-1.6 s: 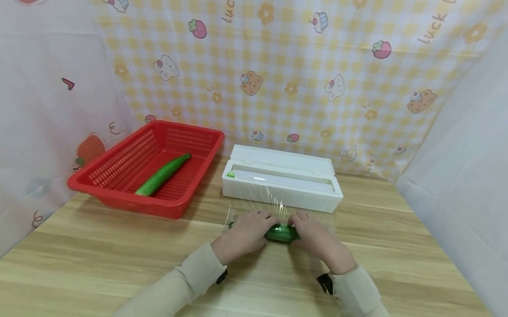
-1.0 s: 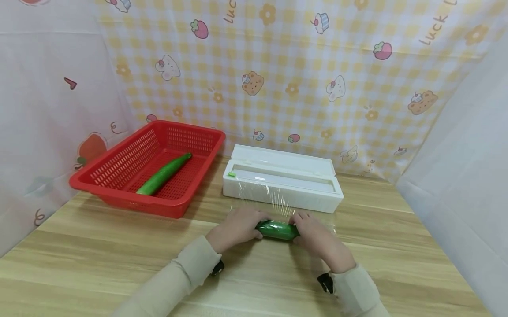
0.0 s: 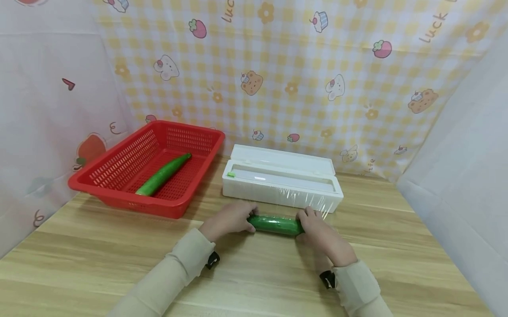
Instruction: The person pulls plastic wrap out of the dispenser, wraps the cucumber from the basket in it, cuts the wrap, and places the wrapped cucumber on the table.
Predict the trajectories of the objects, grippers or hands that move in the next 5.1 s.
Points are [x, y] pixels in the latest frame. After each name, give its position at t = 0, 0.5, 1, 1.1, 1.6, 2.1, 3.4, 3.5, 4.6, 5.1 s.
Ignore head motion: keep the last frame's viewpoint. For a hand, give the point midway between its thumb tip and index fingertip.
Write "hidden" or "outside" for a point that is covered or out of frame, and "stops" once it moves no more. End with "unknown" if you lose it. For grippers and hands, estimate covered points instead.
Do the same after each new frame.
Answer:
green cucumber: [278, 225] [278, 222] [277, 216] stops
left hand: [254, 226] [251, 220] [253, 215] [253, 214] [245, 210] [223, 177] [229, 177] stops
right hand: [295, 232] [296, 222] [295, 221] [295, 219] [292, 219] [278, 213] [224, 188] [225, 188] [235, 187] [247, 187]

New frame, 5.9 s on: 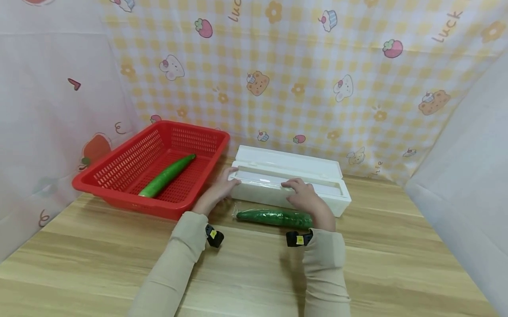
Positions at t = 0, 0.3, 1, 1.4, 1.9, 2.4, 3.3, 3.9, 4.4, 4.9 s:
small green slide cutter: hidden hidden [288, 185] [290, 185] hidden hidden hidden hidden [346, 195] [346, 195]
left hand: [236, 174] [235, 174] [238, 173] [237, 173] [237, 173] [237, 173] [238, 172] [238, 172] [270, 212] [267, 213]
right hand: [282, 191] [281, 192] [277, 184] [281, 184] [310, 188] [338, 190] [343, 194] [311, 199] [293, 217] [292, 219]

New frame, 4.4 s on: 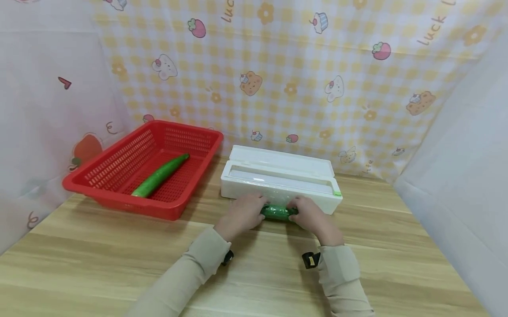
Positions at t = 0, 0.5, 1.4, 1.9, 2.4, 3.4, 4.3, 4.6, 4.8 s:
green cucumber: [278, 213] [276, 214] [274, 229] [272, 230] [272, 229] [271, 224] [273, 217] [273, 213] [275, 205]
clear plastic wrap sheet: [278, 207] [276, 210] [272, 221] [271, 226] [269, 225] [271, 222] [273, 217] [273, 213] [275, 205]
left hand: [264, 211] [261, 212] [254, 229] [250, 226] [243, 222] [258, 222] [261, 217] [263, 216] [269, 208]
right hand: [286, 215] [285, 217] [283, 229] [278, 235] [277, 229] [276, 224] [282, 221] [282, 217] [282, 204]

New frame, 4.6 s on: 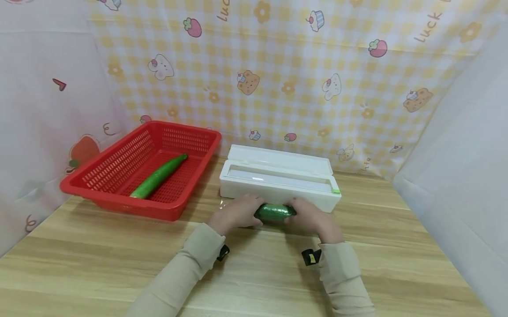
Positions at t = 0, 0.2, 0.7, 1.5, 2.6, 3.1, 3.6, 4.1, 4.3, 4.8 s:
green cucumber: [272, 212] [274, 204] [286, 179] [300, 206] [321, 207] [314, 215] [312, 199] [314, 208] [312, 219] [313, 195]
clear plastic wrap sheet: [272, 212] [274, 204] [286, 179] [300, 206] [321, 207] [314, 215] [312, 199] [314, 208] [312, 219] [313, 195]
left hand: [262, 215] [268, 208] [275, 194] [290, 226] [299, 224] [287, 237] [268, 205] [270, 231] [268, 242] [265, 202]
right hand: [281, 216] [281, 203] [322, 161] [320, 178] [393, 179] [397, 193] [423, 174] [418, 184] [436, 198] [412, 177]

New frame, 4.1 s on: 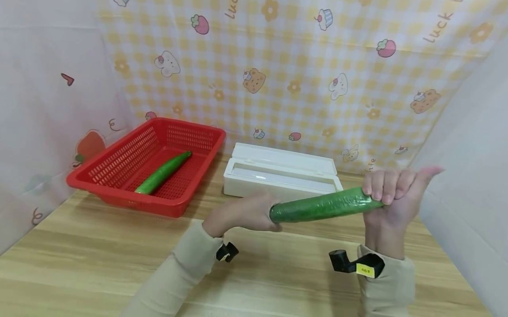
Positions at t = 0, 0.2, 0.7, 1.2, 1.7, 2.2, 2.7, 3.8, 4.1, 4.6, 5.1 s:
green cucumber: [319, 208] [318, 219] [318, 195] [322, 206] [301, 189] [273, 183] [277, 183] [274, 189] [266, 192] stops
clear plastic wrap sheet: [319, 208] [318, 219] [318, 195] [322, 206] [301, 189] [273, 183] [277, 183] [274, 189] [269, 192] stops
left hand: [275, 230] [272, 241] [269, 201] [276, 222] [258, 195] [231, 179] [239, 176] [251, 192] [252, 191] [269, 192] [267, 194]
right hand: [426, 186] [446, 200] [420, 178] [459, 208] [347, 172] [312, 206] [320, 186] [310, 196] [289, 198] [282, 199] [290, 203]

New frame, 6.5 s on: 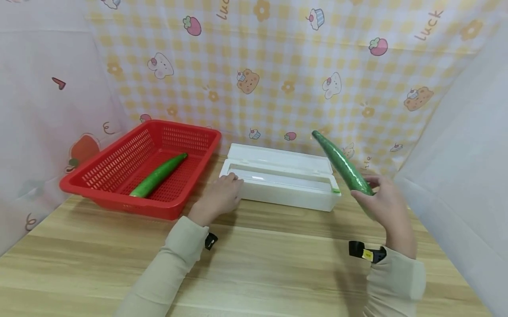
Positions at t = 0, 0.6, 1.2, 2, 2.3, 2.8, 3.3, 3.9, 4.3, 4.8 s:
green cucumber: [346, 171] [375, 184] [370, 204] [366, 208] stops
clear plastic wrap sheet: [346, 171] [375, 184] [370, 204] [366, 208] stops
left hand: [237, 190] [238, 189] [238, 188] [238, 189] [238, 189] [238, 189] [238, 189] [237, 176] [235, 175] [233, 172]
right hand: [357, 186] [381, 200] [376, 215] [372, 217] [376, 222] [374, 218] [375, 207] [344, 184] [323, 187] [321, 189]

